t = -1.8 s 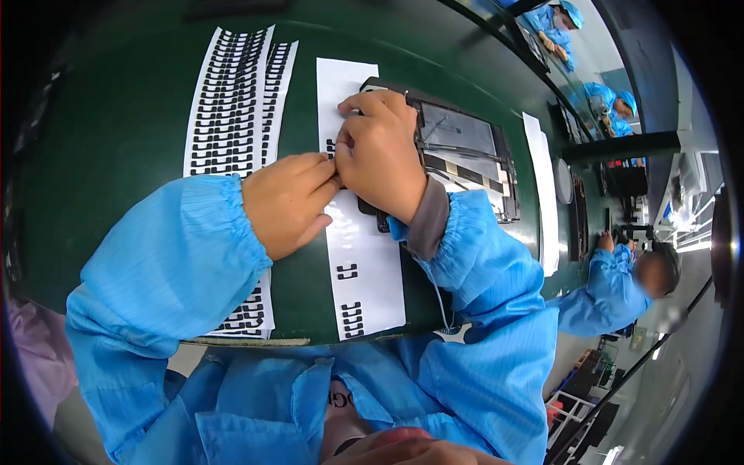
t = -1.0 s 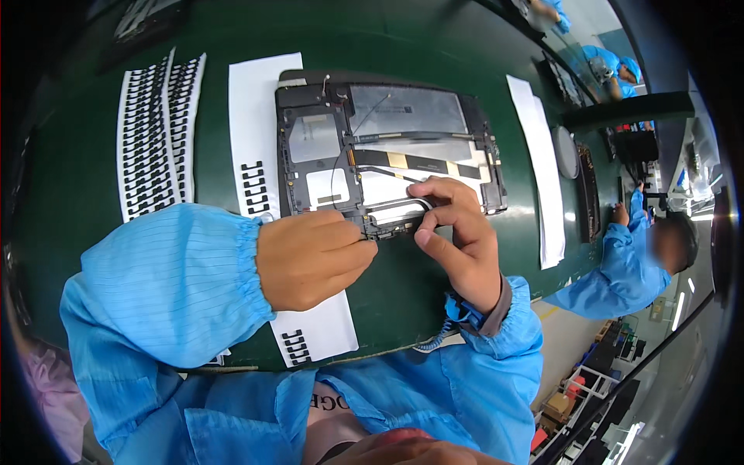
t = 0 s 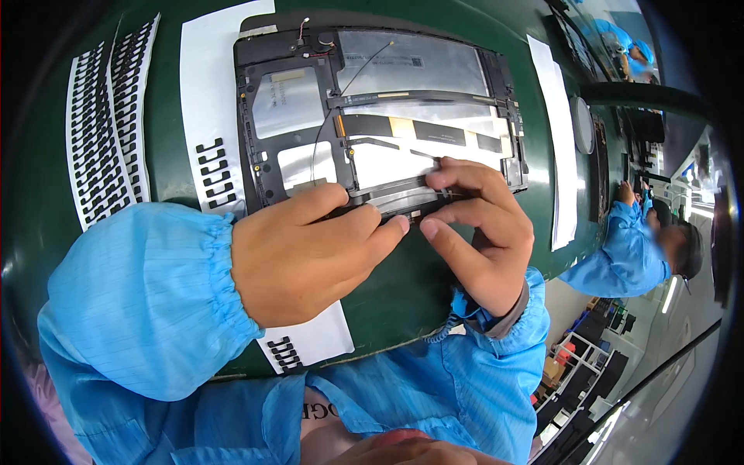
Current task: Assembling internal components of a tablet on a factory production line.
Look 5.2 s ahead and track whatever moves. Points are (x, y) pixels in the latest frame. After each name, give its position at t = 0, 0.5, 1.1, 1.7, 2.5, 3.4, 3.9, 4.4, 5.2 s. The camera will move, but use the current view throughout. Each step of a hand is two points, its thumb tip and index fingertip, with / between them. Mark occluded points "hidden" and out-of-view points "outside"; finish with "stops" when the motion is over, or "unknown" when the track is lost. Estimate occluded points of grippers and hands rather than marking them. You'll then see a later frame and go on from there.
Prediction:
black tablet chassis with silver plates: (381, 122) (377, 119) (397, 107) (398, 123) (398, 123) (413, 101) (422, 98) (435, 106) (429, 96)
small black U-shaped sticker: hidden hidden hidden (266, 296) (539, 209) (494, 194) (492, 192) (498, 194) (489, 192)
left hand: (337, 257)/(371, 233) (337, 265)/(365, 238) (351, 244)/(390, 223) (243, 295)/(263, 258) (242, 307)/(280, 271) (402, 224)/(439, 212) (416, 226)/(446, 212) (427, 228)/(442, 217) (408, 220)/(465, 205)
right hand: (430, 229)/(436, 220) (423, 237)/(431, 223) (437, 224)/(437, 212) (288, 305)/(298, 303) (535, 217)/(539, 207) (489, 205)/(492, 203) (485, 205)/(491, 200) (492, 218)/(505, 202) (482, 201)/(491, 190)

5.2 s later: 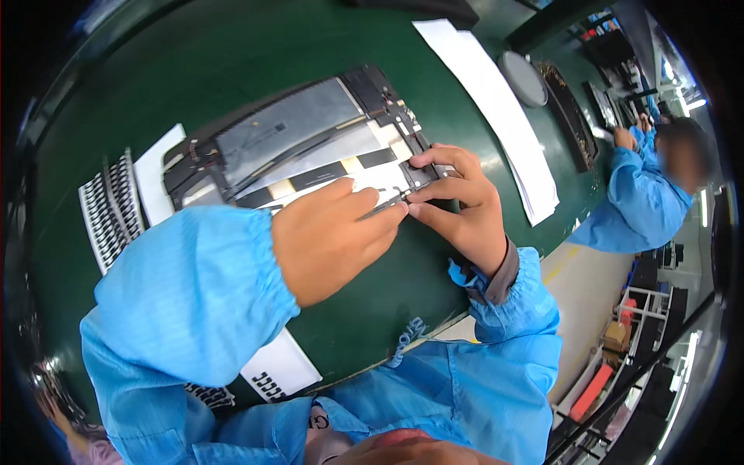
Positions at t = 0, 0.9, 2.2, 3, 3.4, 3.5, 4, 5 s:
black tablet chassis with silver plates: (305, 151) (345, 77) (75, 110) (75, 110) (75, 110) (75, 110) hidden hidden
black tablet chassis with silver plates: hidden outside outside outside outside outside (374, 155) (332, 220)
white backing strip with a few black stickers: (157, 203) (248, 253) (226, 262) (226, 270) stops
left hand: (343, 255)/(386, 223) (264, 290)/(225, 221) (185, 307)/(156, 260) (260, 5)/(240, 13) (236, 11)/(220, 8) (222, 0)/outside (215, 303)/(204, 238) (239, 325)/(230, 279)
right hand: (417, 209)/(416, 196) (487, 65)/(461, 59) (250, 269)/(224, 222) outside outside outside (520, 148)/(504, 121) (262, 346)/(256, 343)

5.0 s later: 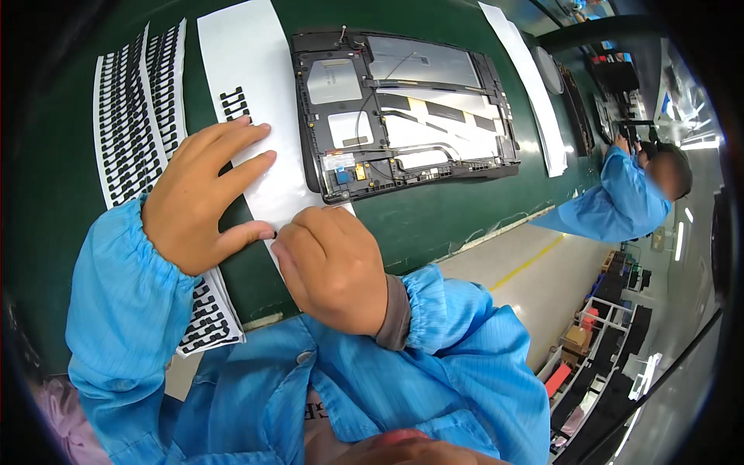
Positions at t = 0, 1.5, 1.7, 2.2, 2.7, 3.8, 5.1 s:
black tablet chassis with silver plates: (405, 110) (401, 102) (396, 103) (399, 104) (399, 104) (412, 122) (432, 97)
small black U-shaped sticker: (274, 234) (432, 166) (430, 169) (433, 166) (430, 170) hidden hidden
small black U-shaped sticker: hidden hidden hidden hidden hidden (287, 281) (499, 165)
left hand: (253, 227)/(264, 158) (349, 221)/(371, 199) (370, 223)/(393, 205) (372, 223)/(390, 210) (372, 228)/(392, 214) (262, 277)/(287, 217) (389, 194)/(418, 165)
right hand: (284, 252)/(283, 241) (432, 195)/(441, 182) (432, 196)/(438, 183) (433, 206)/(441, 183) (433, 208)/(436, 186) (299, 277)/(301, 271) (486, 183)/(493, 176)

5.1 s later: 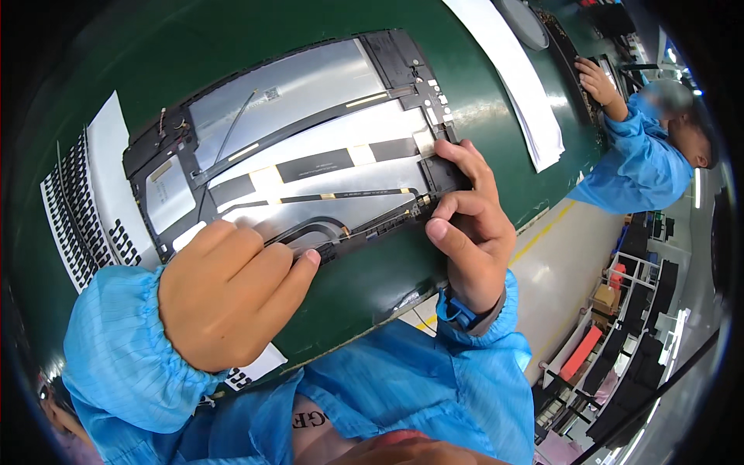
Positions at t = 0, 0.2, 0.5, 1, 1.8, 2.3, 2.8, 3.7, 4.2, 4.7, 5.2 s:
black tablet chassis with silver plates: (296, 157) (295, 145) (294, 143) (305, 132) (276, 133) (307, 140) (325, 130) (113, 24) hidden hidden hidden
white backing strip with a few black stickers: (130, 232) (130, 232) (130, 232) (130, 232) (130, 232) (130, 232) (130, 232) (130, 232) (130, 232) (151, 243) (166, 240)
left hand: (278, 296)/(302, 255) (272, 297)/(299, 256) (287, 306)/(314, 262) (352, 275)/(379, 241) (387, 268)/(412, 225) (259, 300)/(240, 237) (257, 285)/(205, 213) (269, 286)/(252, 222) (268, 293)/(253, 232) (196, 306)/(166, 252) (156, 315)/(126, 262)
right hand: (424, 230)/(433, 218) (421, 231)/(428, 218) (418, 228)/(427, 216) (437, 221)/(443, 207) (439, 218)/(436, 205) (479, 152)/(482, 119) (493, 86)/(464, 77) outside (86, 62)/(97, 67) (211, 202)/(176, 172) (210, 162)/(181, 124)

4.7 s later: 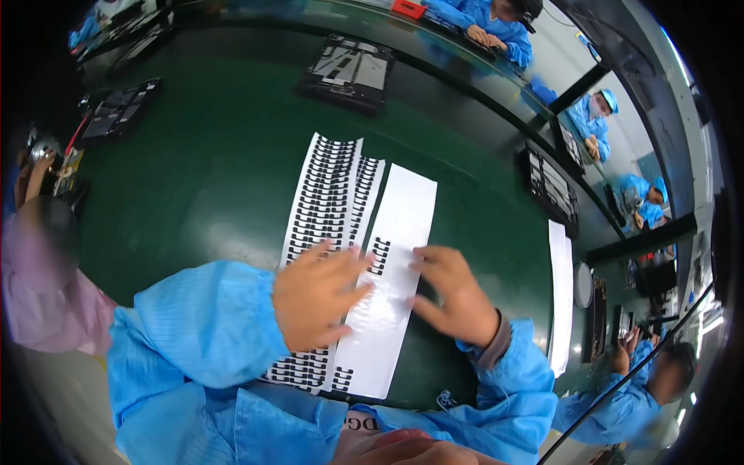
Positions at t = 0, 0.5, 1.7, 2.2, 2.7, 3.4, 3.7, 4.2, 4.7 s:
black tablet chassis with silver plates: (550, 186) (550, 186) (532, 171) (546, 147) (474, 278) (467, 284) stops
small black U-shaped sticker: hidden (387, 270) (387, 270) (387, 270) (387, 270) (387, 270) (389, 272) (502, 332) (468, 338)
left hand: (339, 333)/(365, 291) (291, 306)/(316, 259) (502, 151)/(486, 140) (482, 115)/(482, 90) (342, 343)/(370, 321) (363, 308)/(390, 281) (360, 305)/(388, 279) (352, 306)/(386, 288) (395, 344)/(416, 341)
right hand: (415, 294)/(415, 263) (427, 275)/(435, 244) (562, 190)/(563, 204) (590, 191)/(581, 183) (545, 316)/(539, 310) (407, 258)/(409, 251) (402, 250)/(404, 249) (502, 334)/(504, 330) (468, 348)/(471, 343)

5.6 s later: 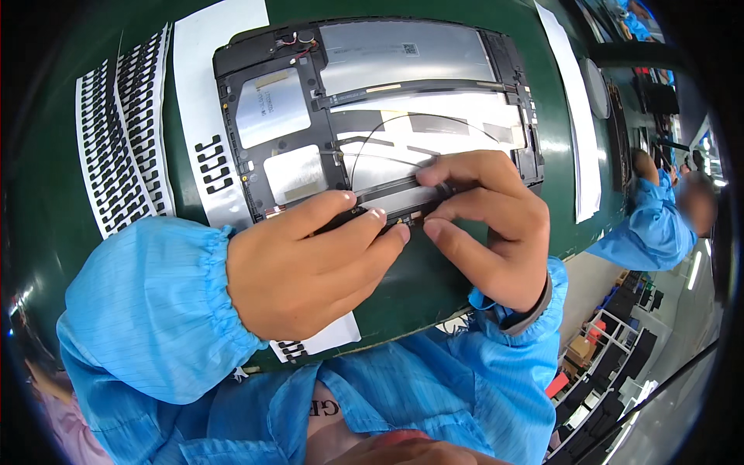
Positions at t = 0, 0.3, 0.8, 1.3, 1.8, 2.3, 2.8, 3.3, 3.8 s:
black tablet chassis with silver plates: (381, 122) (385, 120) (383, 123) (401, 137) (401, 137) (401, 137) (401, 137) (401, 137) (419, 105)
small black U-shaped sticker: (285, 340) (285, 340) (285, 340) (285, 340) (291, 335) (292, 344) (290, 333) (520, 247) (512, 196)
left hand: (343, 269)/(370, 251) (342, 270)/(364, 255) (355, 261)/(387, 237) (268, 321)/(302, 289) (262, 311)/(287, 273) (243, 325)/(280, 281) (260, 316)/(290, 285) (255, 347)/(287, 302) (383, 248)/(442, 219)
right hand: (440, 229)/(444, 221) (436, 237)/(437, 220) (442, 255)/(440, 228) (350, 330)/(346, 322) (306, 325)/(302, 324) (315, 341)/(319, 342) (307, 336)/(302, 334) (514, 254)/(519, 248) (510, 207)/(515, 200)

